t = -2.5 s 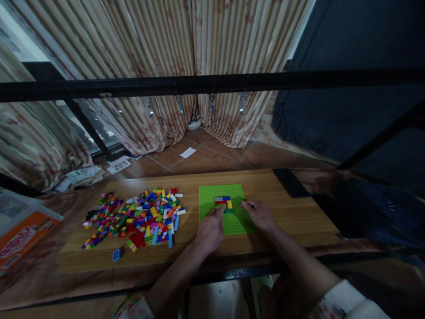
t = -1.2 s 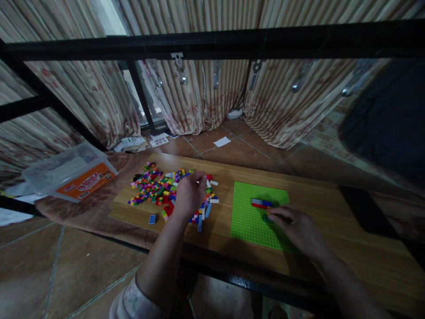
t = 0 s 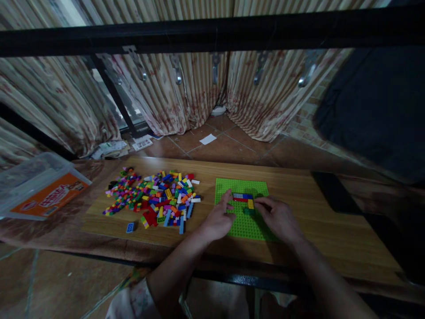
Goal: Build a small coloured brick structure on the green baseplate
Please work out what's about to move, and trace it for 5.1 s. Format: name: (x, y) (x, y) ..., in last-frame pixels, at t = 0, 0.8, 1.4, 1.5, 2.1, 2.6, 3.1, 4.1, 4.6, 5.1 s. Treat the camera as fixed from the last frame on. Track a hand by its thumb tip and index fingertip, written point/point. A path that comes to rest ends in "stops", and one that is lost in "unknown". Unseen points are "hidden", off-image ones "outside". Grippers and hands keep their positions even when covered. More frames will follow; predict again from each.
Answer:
long white brick: (196, 200) (196, 200) (196, 200) (196, 200) (199, 203) (218, 208) hidden hidden (181, 203) hidden
left hand: (234, 216)/(230, 191) (234, 220)/(232, 195) (158, 172)/(159, 165) (157, 172)/(157, 167) (164, 173)/(166, 168) (212, 206)/(219, 204) (180, 195)/(186, 198) (149, 195)/(156, 192) (132, 193)/(138, 192) (126, 190)/(132, 189)
right hand: (257, 204)/(253, 204) (257, 205)/(255, 205) (223, 217)/(219, 215) (209, 214)/(204, 210) (202, 207)/(201, 206) (219, 212)/(221, 214) (206, 210)/(206, 208) (183, 205)/(177, 204) (186, 202)/(183, 204) (176, 204)/(174, 206)

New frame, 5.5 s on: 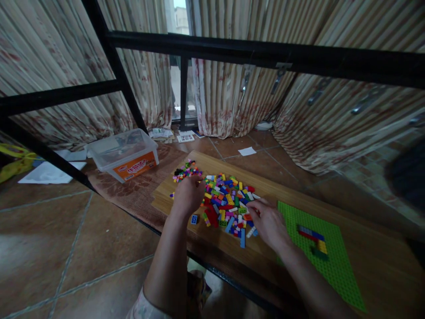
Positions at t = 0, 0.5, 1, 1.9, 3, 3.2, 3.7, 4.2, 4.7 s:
long white brick: hidden hidden hidden (292, 245) (310, 244) (307, 243) (300, 237) stops
left hand: (205, 183)/(206, 183) (206, 191)/(209, 195) (212, 193)/(213, 193) (298, 242)/(295, 234) (299, 235)/(306, 239) (296, 234)/(301, 236) (297, 236)/(303, 236) (298, 239)/(302, 237) (297, 240)/(301, 238)
right hand: (251, 208)/(246, 209) (246, 210)/(242, 207) (245, 209)/(243, 212) (306, 257)/(299, 252) (311, 250)/(312, 234) (308, 253)/(314, 237) (305, 248)/(303, 228) (316, 248)/(317, 227) (336, 247)/(338, 233)

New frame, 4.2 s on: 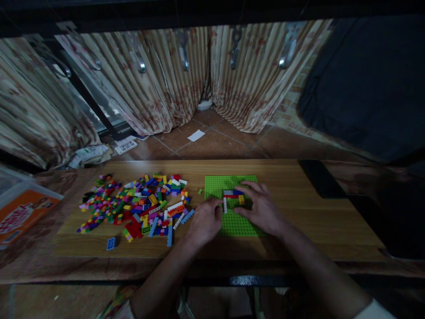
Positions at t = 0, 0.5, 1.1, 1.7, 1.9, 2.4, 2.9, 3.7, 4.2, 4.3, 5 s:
long white brick: (225, 206) (225, 206) (228, 206) (229, 200) (230, 197) (230, 190) (231, 190) (232, 188) (226, 210) (224, 212) (224, 207)
left hand: (220, 209)/(225, 204) (221, 210)/(225, 206) (222, 209)/(227, 205) (220, 209)/(226, 205) (220, 208)/(226, 203) (221, 203)/(223, 190) (221, 204)/(223, 191) (222, 204)/(224, 191) (225, 202)/(224, 204) (222, 205)/(223, 203) (223, 206)/(223, 197)
right hand: (235, 209)/(234, 189) (250, 199)/(250, 186) (234, 214)/(229, 200) (235, 204)/(231, 203) (239, 199)/(234, 198) (238, 191)/(233, 189) (237, 192)/(232, 187) (238, 190)/(234, 189) (227, 211)/(223, 213) (223, 217)/(220, 217) (232, 219)/(231, 204)

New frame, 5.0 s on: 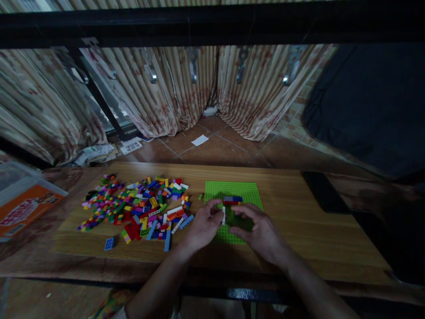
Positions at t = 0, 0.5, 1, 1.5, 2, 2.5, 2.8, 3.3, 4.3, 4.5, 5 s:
long white brick: (224, 214) (226, 218) (229, 216) (225, 211) (225, 211) (225, 211) (226, 207) (231, 203) stops
left hand: (223, 213)/(224, 204) (226, 218)/(226, 203) (224, 218)/(225, 203) (221, 215)/(228, 210) (222, 218)/(228, 212) (222, 219)/(228, 209) (220, 217)/(225, 209) (223, 217)/(225, 206) stops
right hand: (232, 227)/(231, 212) (226, 228)/(225, 215) (230, 225)/(228, 212) (228, 219)/(224, 204) (228, 218)/(224, 204) (228, 218)/(225, 212) (233, 213)/(229, 212) (239, 205)/(235, 205) (240, 205)/(237, 205) stops

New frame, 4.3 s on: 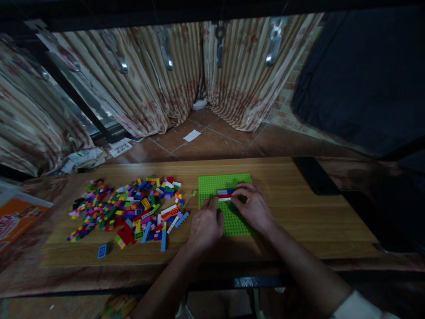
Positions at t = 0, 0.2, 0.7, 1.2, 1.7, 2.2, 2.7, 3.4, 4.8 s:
left hand: (221, 213)/(219, 200) (220, 212)/(217, 198) (220, 214)/(220, 198) (221, 214)/(221, 198) (217, 211)/(220, 197) (217, 216)/(222, 198) (216, 216)/(222, 198) (213, 216)/(217, 196) outside
right hand: (234, 198)/(232, 197) (233, 197)/(232, 197) (233, 196)/(233, 198) (236, 191)/(236, 194) (233, 193)/(236, 194) (233, 193)/(235, 194) (230, 194)/(235, 193) (240, 184)/(238, 187) (150, 278)/(145, 278)

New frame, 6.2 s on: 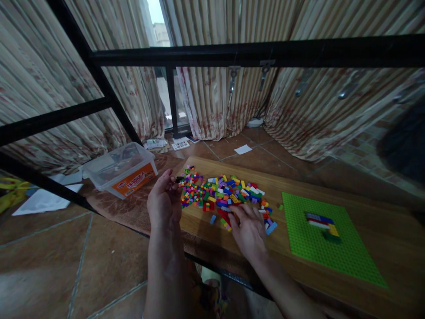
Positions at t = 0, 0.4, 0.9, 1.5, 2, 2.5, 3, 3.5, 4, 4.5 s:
yellow brick: hidden hidden hidden (260, 210) (327, 246) (317, 228) (316, 226) (316, 226) stops
left hand: (171, 173)/(171, 171) (175, 174)/(175, 171) (182, 174)/(182, 170) (220, 176)/(218, 172) (324, 256)/(330, 242) (317, 233)/(318, 224) (313, 232)/(315, 218) (309, 230)/(311, 216) (313, 228)/(316, 216) (314, 227)/(315, 221)
right hand: (233, 214)/(229, 209) (236, 198)/(234, 196) (233, 196)/(235, 196) (264, 203)/(256, 201) (334, 249)/(319, 235) (377, 239)/(362, 229) (360, 232)/(346, 227) (326, 232)/(318, 225) stops

